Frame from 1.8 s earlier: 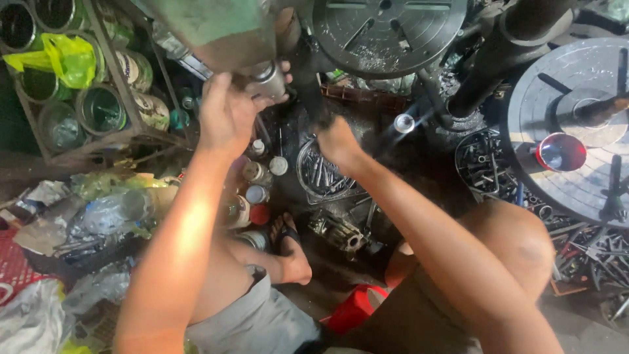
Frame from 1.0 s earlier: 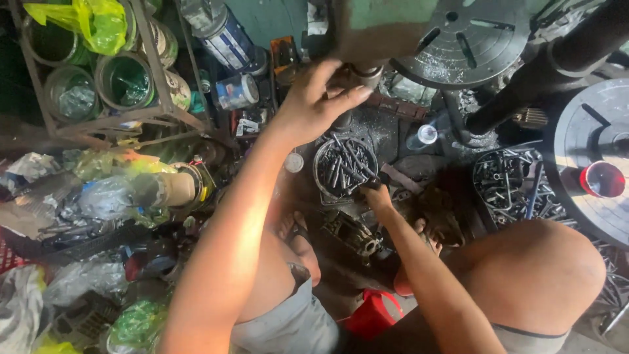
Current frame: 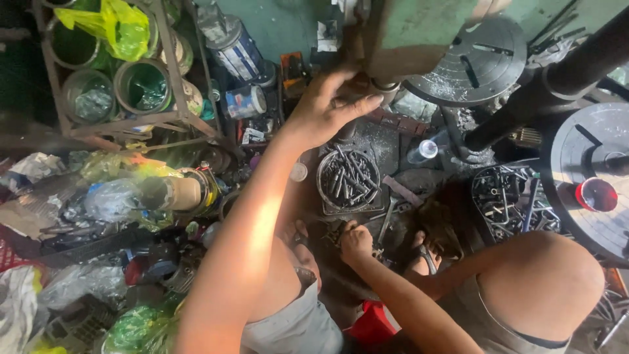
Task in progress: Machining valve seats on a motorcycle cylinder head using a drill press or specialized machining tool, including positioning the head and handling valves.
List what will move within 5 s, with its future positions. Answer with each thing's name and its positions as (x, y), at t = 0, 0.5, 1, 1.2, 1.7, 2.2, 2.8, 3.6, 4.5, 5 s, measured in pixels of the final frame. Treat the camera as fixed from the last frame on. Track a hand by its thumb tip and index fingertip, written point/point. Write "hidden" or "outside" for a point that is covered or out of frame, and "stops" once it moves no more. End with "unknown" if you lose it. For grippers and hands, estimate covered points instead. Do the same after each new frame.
motorcycle cylinder head: (342, 239) (357, 242) (357, 179) (360, 161) (367, 147) (369, 145) (372, 142) (366, 144) (387, 141) (391, 142)
drill press chuck: (383, 91) (386, 90) (390, 90) (388, 90) (393, 90) (391, 93) (396, 89) (399, 92) (398, 93) (382, 93)
left hand: (377, 100)/(378, 79) (385, 108)/(374, 87) (402, 101)/(397, 89) (396, 105)/(391, 89) (396, 102)/(393, 75) (390, 105)/(381, 79) (407, 104)/(388, 75) (403, 101)/(388, 81) (397, 109)/(397, 72) (382, 113)/(379, 83)
right hand: (337, 255)/(354, 220) (353, 236)/(382, 220) (365, 186)/(376, 175) (374, 162)/(378, 155) (383, 142)/(389, 138) (383, 140)/(390, 134) (387, 139)/(391, 129) (387, 140)/(394, 129) (416, 151)/(416, 138) (425, 151)/(418, 141)

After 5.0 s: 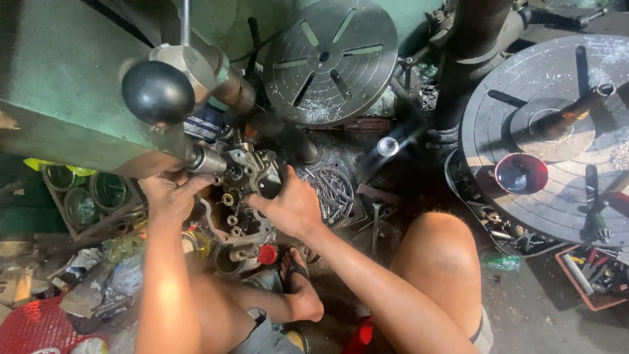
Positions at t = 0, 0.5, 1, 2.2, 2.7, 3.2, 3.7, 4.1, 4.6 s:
left hand: (220, 176)/(198, 156) (216, 177)/(201, 150) (212, 171)/(185, 144) (213, 172)/(186, 148) (226, 178)/(193, 146) (226, 182)/(196, 157) (224, 178)/(195, 152) (226, 169)/(197, 176) (224, 171)/(200, 171)
right hand: (245, 207)/(274, 184) (243, 204)/(278, 176) (244, 207)/(275, 182) (246, 205)/(277, 181) (244, 205)/(278, 179) (245, 204)/(279, 178) (246, 202)/(279, 177) stops

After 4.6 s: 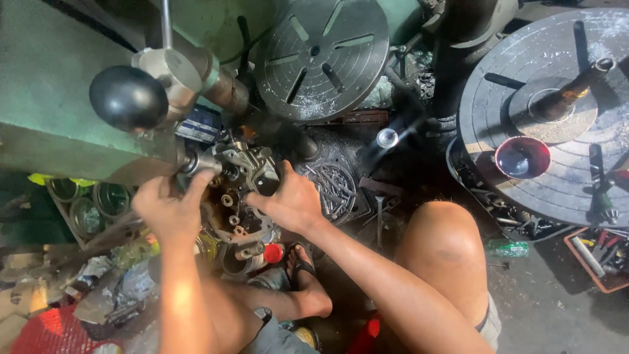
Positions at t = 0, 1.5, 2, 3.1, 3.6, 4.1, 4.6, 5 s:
motorcycle cylinder head: (240, 197) (229, 201) (237, 196) (238, 202) (220, 215) (173, 242) (161, 236) (173, 232)
left hand: (218, 173)/(194, 175) (154, 172)/(184, 184) (188, 172)/(211, 173) (205, 206)/(229, 202) (192, 218)/(210, 207) (149, 228)/(177, 221) (137, 231)/(173, 219) (147, 226)/(185, 216)
right hand: (240, 202)/(277, 173) (235, 208)/(264, 184) (237, 207)/(267, 179) (268, 144)/(285, 155) (239, 236)/(250, 239) (191, 218)/(193, 211) (181, 199)/(195, 203) (167, 181)/(190, 171)

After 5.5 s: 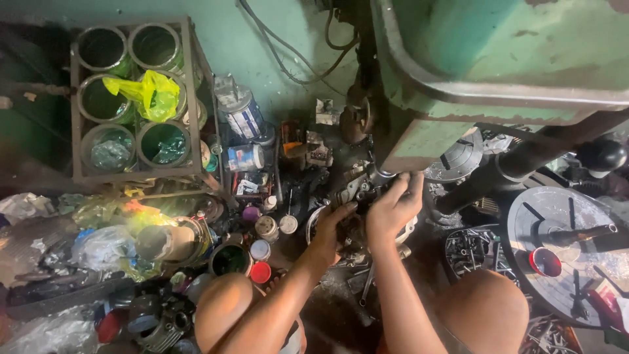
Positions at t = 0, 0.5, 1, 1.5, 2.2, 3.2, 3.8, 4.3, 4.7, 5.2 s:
motorcycle cylinder head: (360, 206) (357, 204) (360, 202) (356, 206) (355, 199) (348, 223) (353, 209) (360, 192) (351, 217) (370, 216)
left hand: (358, 202)/(354, 204) (357, 205)/(356, 204) (356, 202)/(356, 201) (358, 206)/(359, 201) (358, 201)/(357, 198) (333, 231)/(330, 219) (409, 204)/(405, 187) (325, 196)/(330, 192) (304, 199)/(308, 200) (354, 195)/(343, 206)
right hand: (404, 174)/(401, 168) (406, 180)/(421, 166) (407, 181)/(418, 166) (401, 164)/(416, 154) (400, 175)/(398, 170) (400, 182)/(391, 186) (463, 213)/(445, 204) (513, 273)/(449, 239) (413, 244)/(405, 230) (377, 233)/(384, 217)

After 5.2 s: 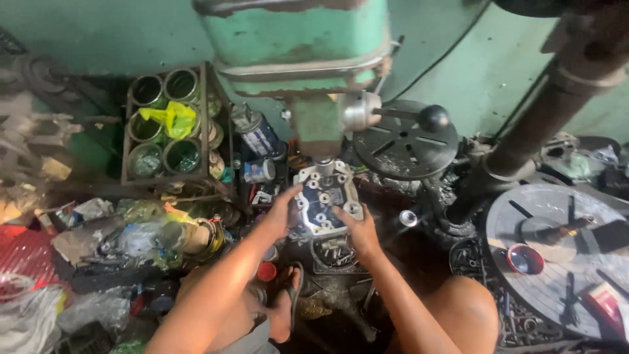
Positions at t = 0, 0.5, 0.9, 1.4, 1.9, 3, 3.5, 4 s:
left hand: (310, 180)/(312, 195) (260, 133)/(268, 129) (277, 69)/(261, 51) (269, 57)/(252, 50) (308, 159)/(296, 181) (315, 165)/(321, 177) stops
right hand: (321, 209)/(344, 203) (327, 211)/(339, 205) (328, 212)/(341, 206) (328, 211)/(342, 204) (330, 209)/(345, 200) (329, 208)/(349, 199) (329, 206)/(360, 201) (328, 208)/(347, 198)

